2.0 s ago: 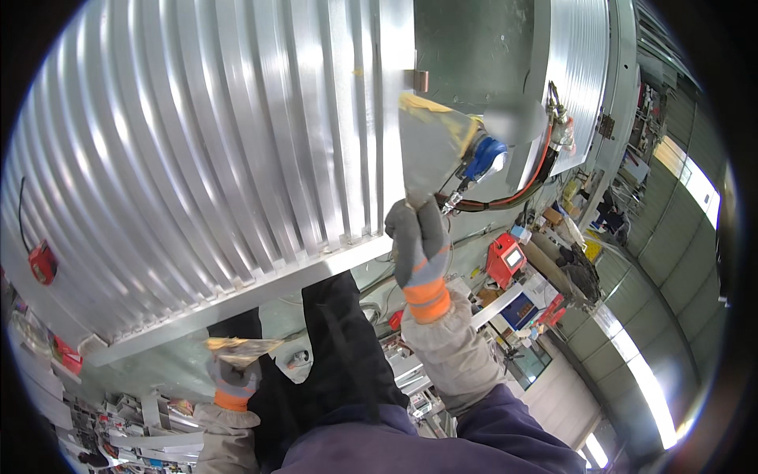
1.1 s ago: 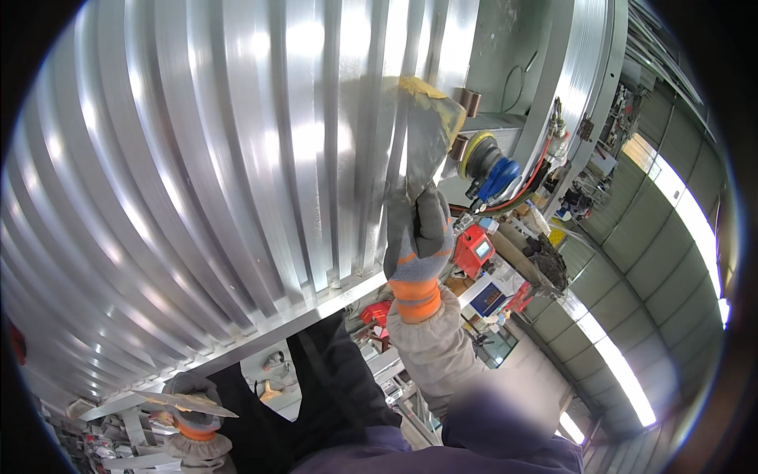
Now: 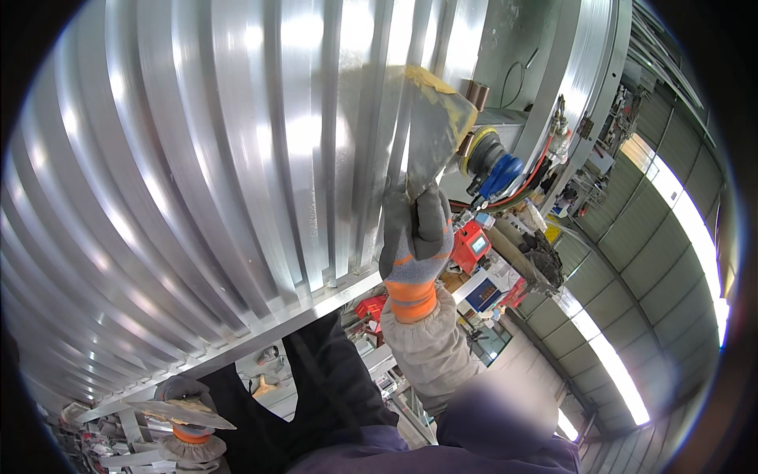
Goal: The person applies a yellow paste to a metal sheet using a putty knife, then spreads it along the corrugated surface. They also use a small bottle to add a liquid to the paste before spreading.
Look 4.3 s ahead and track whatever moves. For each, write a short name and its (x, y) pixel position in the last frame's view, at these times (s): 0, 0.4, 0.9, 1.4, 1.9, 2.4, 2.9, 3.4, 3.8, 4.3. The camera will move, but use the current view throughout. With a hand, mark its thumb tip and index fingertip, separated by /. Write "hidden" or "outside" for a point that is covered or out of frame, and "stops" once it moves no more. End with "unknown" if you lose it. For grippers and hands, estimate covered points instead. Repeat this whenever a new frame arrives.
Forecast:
putty knife with yellow-edged shiny blade: (432, 136) (428, 135) (434, 138) (421, 135) (432, 136) (434, 135) (431, 135) (438, 137) (487, 204) (467, 288)
putty knife with dark paste-smeared blade: (182, 414) (183, 416) (184, 418) (185, 420) (190, 423) (189, 422) (189, 423) (187, 421) (170, 391) (129, 320)
left hand: (208, 397)/(199, 395) (211, 405)/(195, 390) (215, 405)/(196, 390) (210, 395)/(196, 388) (209, 390)/(200, 392) (210, 390)/(200, 391) (211, 389)/(201, 393) (210, 389)/(201, 392) (178, 384)/(179, 374) (162, 342)/(150, 334)
right hand: (398, 206)/(409, 180) (398, 201)/(409, 176) (391, 204)/(402, 182) (396, 197)/(409, 170) (391, 202)/(413, 169) (396, 196)/(407, 177) (391, 198)/(416, 163) (399, 196)/(407, 182) (432, 248)/(433, 228) (439, 334)/(430, 328)

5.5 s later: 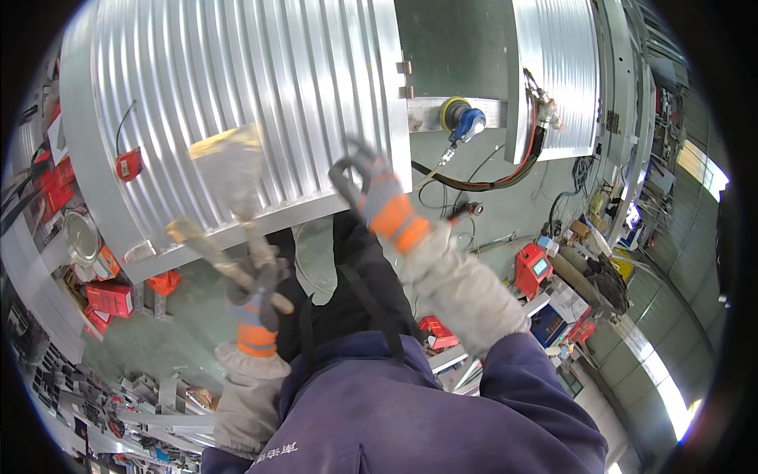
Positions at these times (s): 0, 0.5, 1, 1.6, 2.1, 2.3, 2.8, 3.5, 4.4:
putty knife with yellow-edged shiny blade: (235, 184) (191, 196) (206, 185) (221, 187) (226, 192) (229, 195) (230, 206) (237, 205) (254, 207)
putty knife with dark paste-smeared blade: (204, 249) (166, 258) (175, 254) (180, 249) (184, 252) (188, 253) (190, 264) (193, 261) (207, 262)
left hand: (270, 268)/(269, 261) (221, 270)/(222, 268) (231, 266)/(228, 267) (241, 268)/(238, 270) (245, 274)/(241, 273) (247, 275)/(244, 276) (247, 283)/(243, 286) (249, 283)/(242, 288) (264, 288)/(256, 290)
right hand: (337, 180)/(337, 169) (356, 105)/(366, 88) (361, 102)/(364, 98) (360, 106)/(363, 100) (361, 114)/(364, 109) (363, 120)/(366, 111) (364, 105)/(378, 103) (345, 92)/(347, 93) (345, 117)/(350, 115)

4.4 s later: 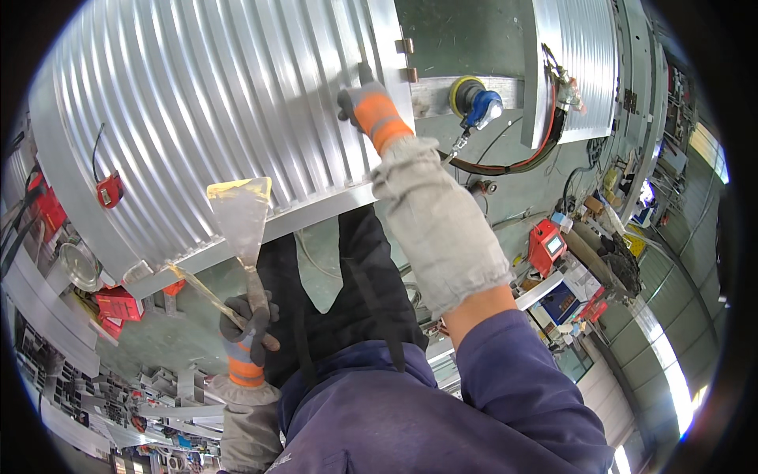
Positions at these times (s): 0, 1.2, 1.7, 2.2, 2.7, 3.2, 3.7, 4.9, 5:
putty knife with yellow-edged shiny blade: (243, 223) (242, 224) (252, 227) (254, 232) (234, 238) (249, 235) (266, 239) (257, 240) (258, 240)
putty knife with dark paste-smeared blade: (201, 289) (201, 295) (207, 295) (212, 300) (196, 306) (207, 305) (222, 306) (214, 308) (214, 308)
left hand: (262, 310)/(255, 311) (258, 312)/(252, 311) (266, 318)/(254, 321) (269, 320)/(261, 320) (256, 324)/(247, 322) (266, 324)/(255, 325) (279, 326)/(268, 326) (270, 330)/(257, 331) (271, 330)/(256, 331)
right hand: (339, 105)/(345, 102) (324, 55)/(330, 57) (327, 87)/(333, 85) (375, 163)/(386, 160) (321, 72)/(339, 61) (330, 75)/(330, 71) (376, 183)/(388, 181) (332, 68)/(329, 72) (337, 73)/(333, 76)

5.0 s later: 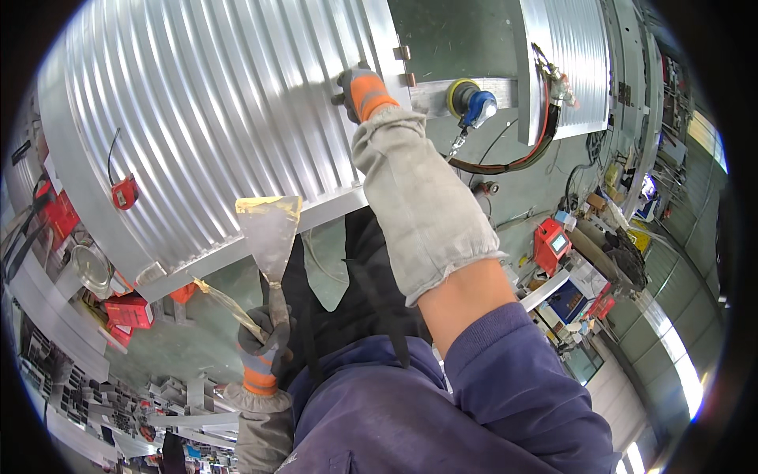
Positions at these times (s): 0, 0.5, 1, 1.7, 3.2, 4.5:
putty knife with yellow-edged shiny blade: (270, 239) (272, 238) (346, 219) (562, 225) (322, 429) (310, 468)
putty knife with dark paste-smeared blade: (229, 305) (231, 303) (296, 283) (500, 259) (235, 383) (257, 460)
left hand: (284, 325)/(270, 327) (287, 323)/(271, 327) (346, 313)/(335, 302) (478, 321)/(475, 285) (264, 410)/(246, 392) (273, 473)/(265, 461)
right hand: (337, 82)/(333, 84) (374, 203)/(384, 200) (390, 261)/(400, 261) (513, 265)/(495, 245) (369, 447)/(346, 433) (354, 467)/outside

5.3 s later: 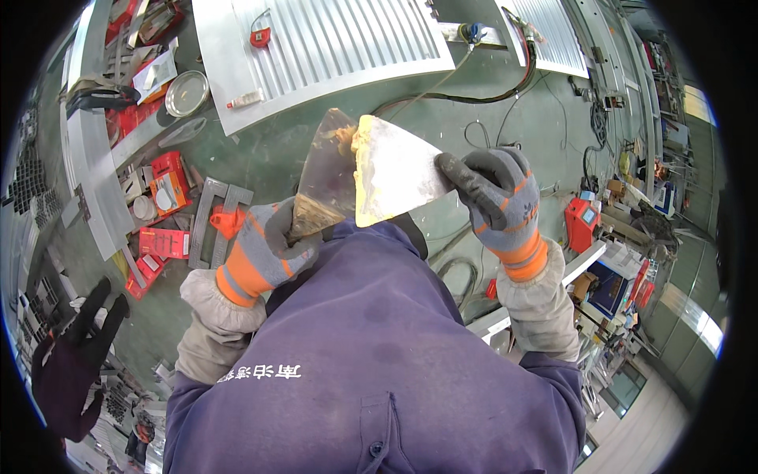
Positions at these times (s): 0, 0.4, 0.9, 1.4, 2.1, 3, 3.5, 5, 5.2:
putty knife with yellow-edged shiny blade: (397, 173) (478, 92) (430, 139) (343, 91) (206, 227) (213, 214) (226, 209) (477, 64) (480, 54)
putty knife with dark paste-smeared blade: (326, 172) (333, 173) (329, 135) (354, 118) (221, 245) (222, 230) (237, 227) (482, 79) (487, 68)
left hand: (308, 247)/(324, 212) (297, 231)/(301, 206) (335, 192)/(336, 178) (382, 154)/(372, 139) (253, 249)/(250, 241) (251, 238)/(250, 230) (267, 240)/(266, 227) (501, 103)/(488, 100) (505, 92)/(497, 88)
right hand: (470, 185)/(445, 161) (512, 137)/(505, 106) (433, 183)/(429, 169) (395, 155)/(385, 150) (252, 110)/(244, 92) (260, 155)/(266, 124) (280, 139)/(265, 124) (513, 89)/(522, 97) (505, 77)/(508, 86)

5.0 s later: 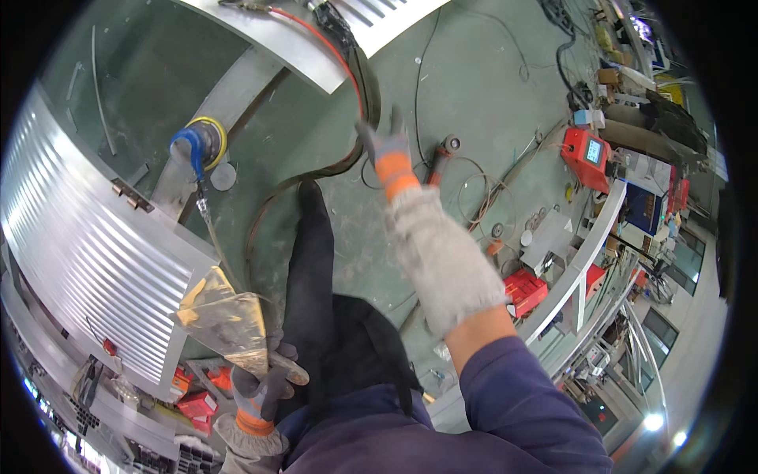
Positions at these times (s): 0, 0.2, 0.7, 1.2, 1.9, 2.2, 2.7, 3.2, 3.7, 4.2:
putty knife with yellow-edged shiny blade: (213, 288) (205, 248) (248, 218) (312, 197) (406, 15) outside outside outside hidden outside
putty knife with dark paste-smeared blade: (235, 331) (226, 291) (269, 256) (350, 231) (434, 39) outside outside outside hidden outside
welding torch with hose: (328, 14) (298, 10) (292, 5) stops
left hand: (278, 372)/(272, 338) (271, 339)/(267, 307) (330, 285)/(314, 261) (420, 247)/(391, 229) (497, 79)/(465, 73) (498, 20)/(476, 17) outside outside outside outside
right hand: (359, 124)/(392, 108) (334, 109)/(360, 102) (366, 83)/(366, 36) (402, 61)/(382, 21) (472, 24)/(478, 2) outside (498, 22)/(478, 1) (576, 33)/(556, 28) outside outside

